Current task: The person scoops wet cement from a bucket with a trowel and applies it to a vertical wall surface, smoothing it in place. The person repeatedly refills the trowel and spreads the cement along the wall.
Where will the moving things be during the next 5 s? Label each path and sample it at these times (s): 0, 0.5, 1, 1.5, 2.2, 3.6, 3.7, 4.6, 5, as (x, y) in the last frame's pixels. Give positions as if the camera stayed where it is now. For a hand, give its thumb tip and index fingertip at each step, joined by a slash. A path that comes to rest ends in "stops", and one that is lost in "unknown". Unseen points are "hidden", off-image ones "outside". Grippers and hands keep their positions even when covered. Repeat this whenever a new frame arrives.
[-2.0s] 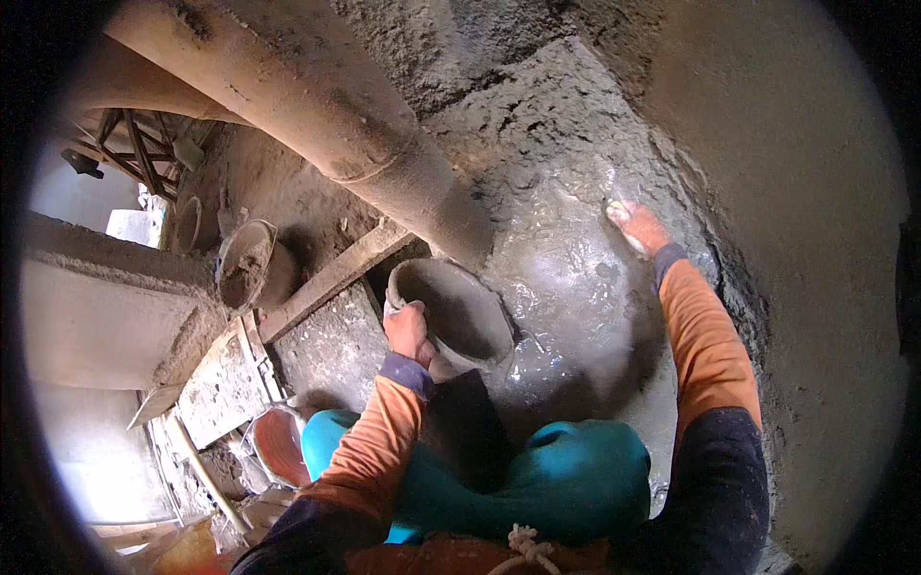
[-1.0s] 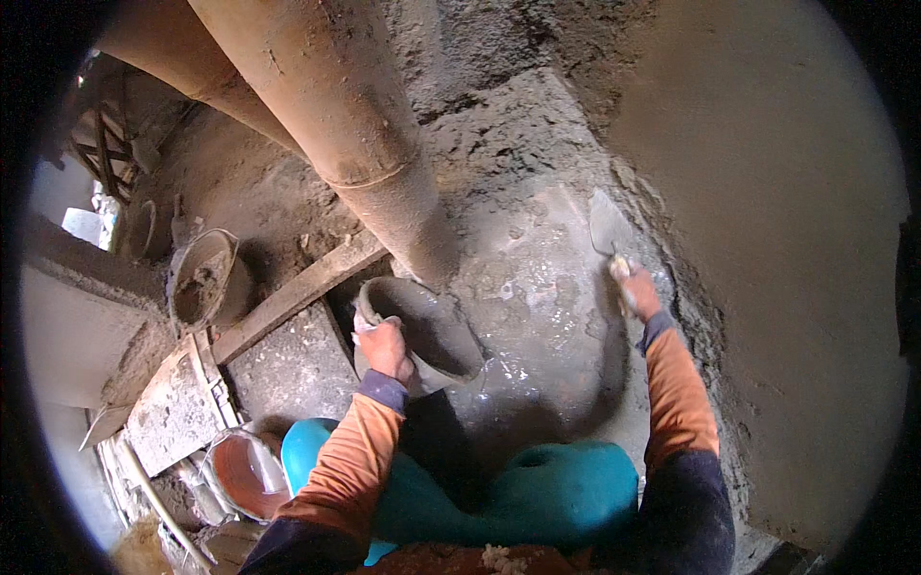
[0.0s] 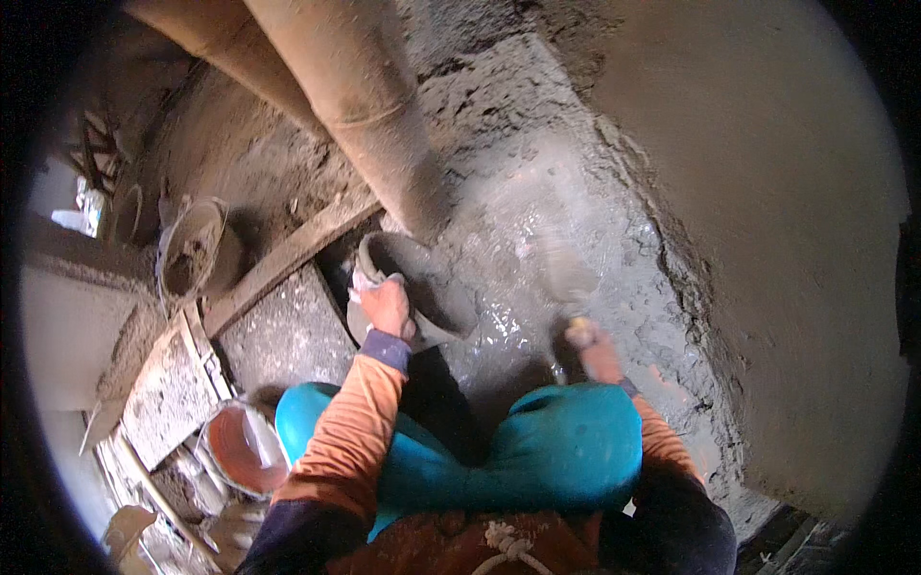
grey cement-coated bucket: (413, 290) (412, 291) (417, 285) (408, 288) (396, 290) (398, 279) (398, 282) (762, 131) (610, 181)
pointed steel trowel with wooden handle: (568, 285) (537, 250) (620, 153) (555, 173) (560, 159) (414, 291) (415, 283) (736, 225) (777, 135)
left hand: (394, 275)/(374, 249) (384, 282)/(363, 256) (399, 273)/(377, 243) (385, 279)/(361, 249) (372, 290)/(354, 266) (373, 317)/(348, 276) (368, 322)/(340, 279) (690, 181)/outside (570, 221)/(507, 177)
right hand: (573, 331)/(573, 325) (550, 307)/(559, 291) (627, 198)/(637, 183) (554, 200)/(555, 202) (572, 190)/(565, 193) (454, 335)/(464, 328) (454, 327)/(469, 324) (794, 289)/(770, 271) (818, 222)/(808, 239)

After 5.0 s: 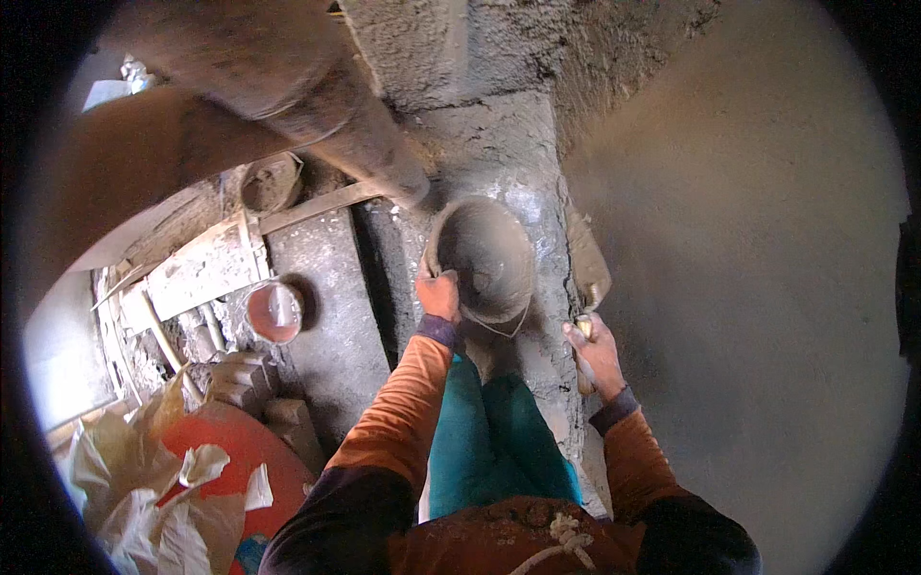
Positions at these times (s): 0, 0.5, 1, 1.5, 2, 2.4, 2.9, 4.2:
grey cement-coated bucket: (481, 260) (468, 229) (460, 231) stops
pointed steel trowel with wooden handle: (587, 273) (545, 178) (489, 180) (514, 141) (544, 124) (533, 184) (516, 187) (545, 125)
left hand: (452, 273)/(441, 245) (440, 236)/(443, 213) (430, 228)/(437, 205) (431, 230)/(438, 206) (436, 227)/(442, 201) (424, 229)/(428, 205) (427, 225)/(431, 203) (432, 231)/(436, 207)
right hand: (566, 324)/(573, 327) (529, 196)/(532, 197) (510, 209)/(515, 202) (514, 178)/(515, 179) (534, 155)/(535, 157) (526, 213)/(532, 211) (522, 215)/(523, 214) (532, 151)/(532, 152)

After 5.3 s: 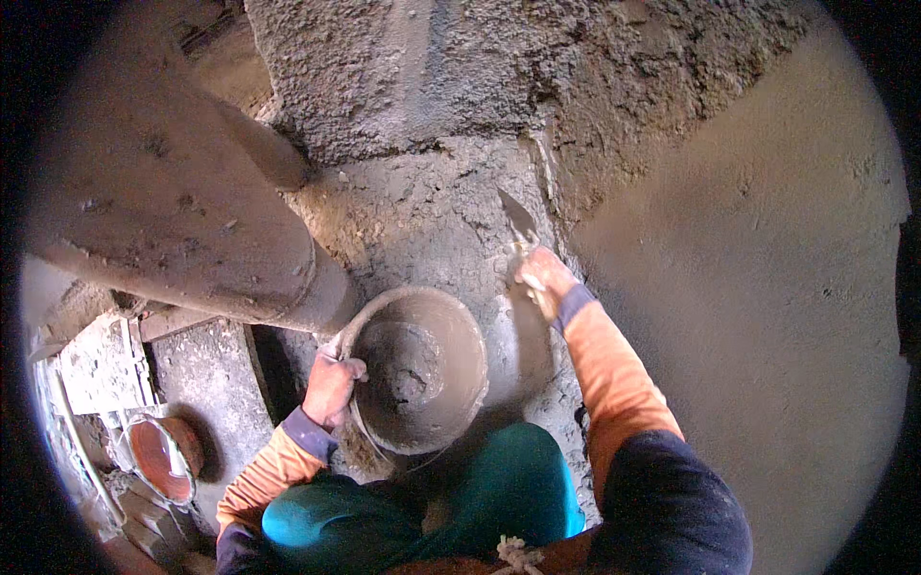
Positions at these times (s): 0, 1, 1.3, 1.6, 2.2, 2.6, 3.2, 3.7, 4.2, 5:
grey cement-coated bucket: (412, 371) (417, 369) (420, 372) (414, 369) (426, 372) (418, 371) (442, 372) (414, 374) (423, 373) (422, 373)
pointed steel trowel with wooden handle: (520, 224) (508, 236) (599, 92) (575, 101) (547, 175) (543, 118) (588, 126) (528, 73) (550, 156) (617, 130)
right hand: (517, 269)/(525, 274) (521, 278)/(525, 278) (551, 140)/(551, 151) (547, 149)/(556, 152) (531, 209)/(536, 214) (524, 177)/(531, 167) (509, 138)/(499, 151) (517, 124)/(511, 137) (525, 164)/(517, 179) (558, 181)/(560, 187)

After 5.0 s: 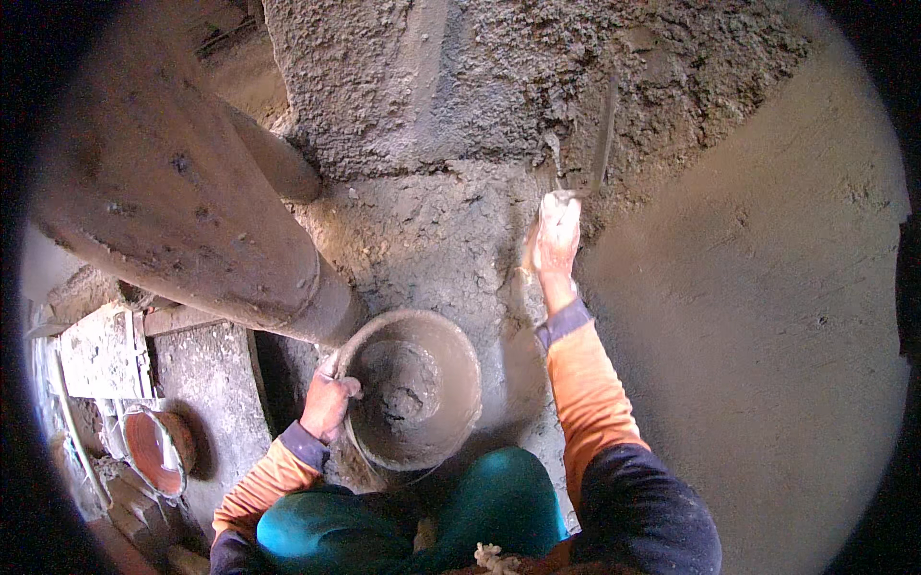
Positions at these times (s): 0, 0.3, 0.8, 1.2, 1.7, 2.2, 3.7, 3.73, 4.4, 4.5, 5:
grey cement-coated bucket: (409, 390) (409, 388) (410, 390) (395, 433) (344, 531) (348, 478) (367, 426) (372, 426) (361, 454) (364, 454) (428, 477)
pointed steel trowel with wooden handle: (600, 151) (544, 181) (560, 212) (560, 398) (558, 474) (533, 435) (453, 371) (451, 366) (500, 402) (441, 380) (498, 500)
left hand: (355, 390)/(361, 345) (355, 384)/(361, 340) (358, 392)/(360, 365) (348, 448)/(334, 403) (308, 537)/(306, 520) (316, 485)/(309, 464) (356, 429)/(337, 406) (361, 425)/(344, 406) (334, 472)/(329, 460) (335, 474)/(332, 464) (396, 496)/(390, 477)
right hand: (542, 202)/(544, 208) (515, 219)/(517, 227) (542, 251)/(547, 256) (561, 452)/(556, 457) (570, 523)/(574, 523) (529, 483)/(539, 484) (461, 402)/(469, 379) (457, 402)/(465, 377) (486, 457)/(495, 436) (457, 435)/(465, 409) (517, 529)/(523, 497)

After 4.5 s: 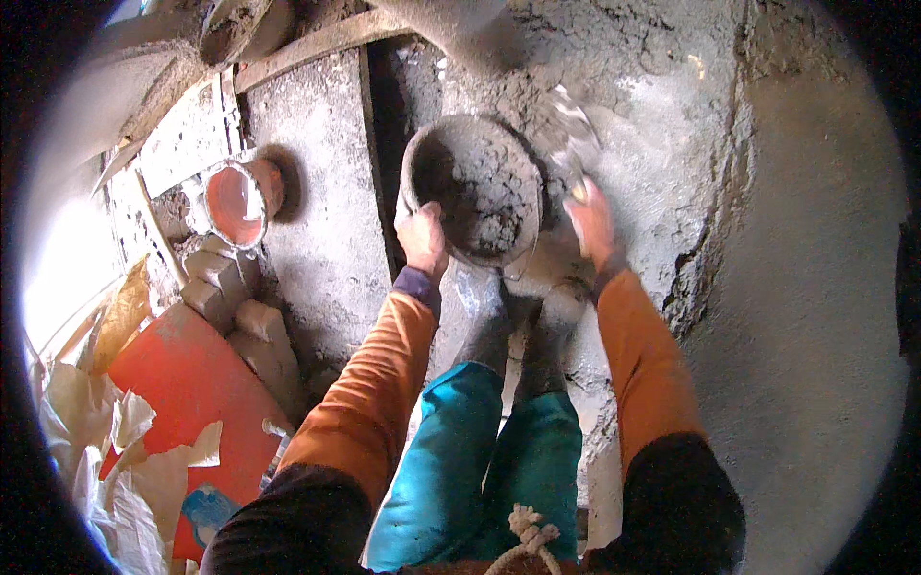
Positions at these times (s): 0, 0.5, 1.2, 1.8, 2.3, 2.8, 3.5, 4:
grey cement-coated bucket: (472, 191) (533, 236) (502, 220) stops
pointed steel trowel with wooden handle: (573, 141) (593, 289) (688, 377) (584, 363) (496, 271) (520, 396) (564, 402) (564, 404)
small orange water bucket: (240, 201) (240, 201) (240, 201) (275, 193) (278, 263) (456, 361) (503, 358) (494, 351)
left hand: (432, 211)/(431, 199) (490, 248)/(490, 226) (306, 233)/(303, 235) (238, 210)/(236, 215) (267, 265)/(270, 245) (432, 434)/(426, 405) (480, 377)/(472, 349) (469, 358)/(458, 330)
right hand: (571, 203)/(587, 180) (597, 331)/(616, 298) (647, 433)/(645, 428) (524, 412)/(540, 406) (448, 331)/(475, 322) (513, 386)/(524, 380) (513, 407)/(521, 395) (502, 409)/(516, 394)

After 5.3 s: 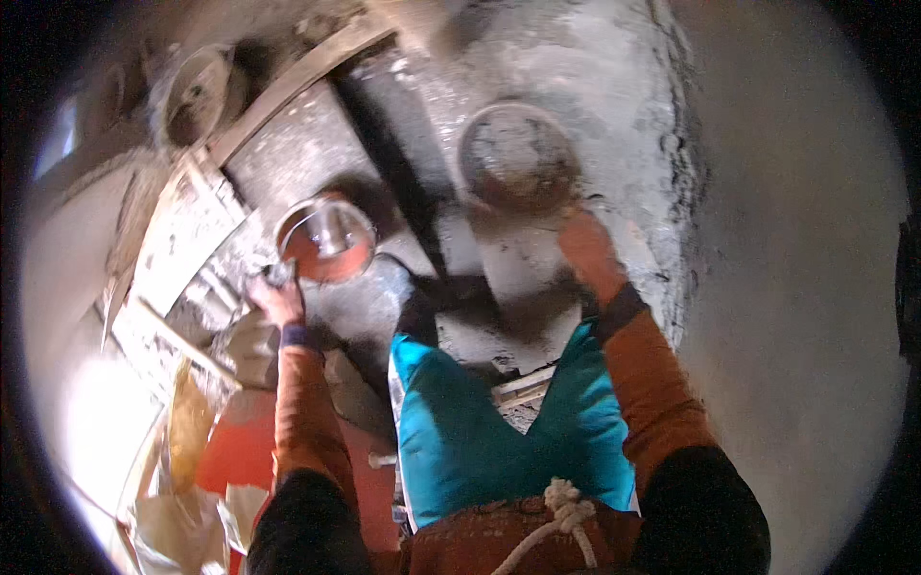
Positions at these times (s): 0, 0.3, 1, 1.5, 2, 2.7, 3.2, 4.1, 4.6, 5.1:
grey cement-coated bucket: (515, 160) (515, 160) (567, 129) (557, 109) (569, 105) (583, 103) (588, 105) (646, 151) (671, 159) (683, 137)
pointed steel trowel with wooden handle: (564, 187) (582, 192) (588, 162) (583, 98) (602, 96) (588, 112) (598, 114) (615, 177) (644, 212) (672, 117)
left hand: (292, 269)/(268, 266) (460, 216)/(453, 206) (530, 159)/(526, 139) (521, 123)/(509, 101) (536, 106)/(525, 74) (548, 92)/(538, 68) (549, 99)/(540, 70) (579, 193)/(539, 110) (599, 205)/(542, 97) (619, 161)/(575, 74)
right hand: (555, 230)/(562, 226) (590, 265)/(593, 254) (581, 200)/(581, 195) (601, 138)/(597, 133) (636, 131)/(634, 121) (616, 136)/(623, 142) (626, 139)/(627, 135) (641, 240)/(645, 233) (682, 259)/(681, 258) (712, 190)/(713, 176)

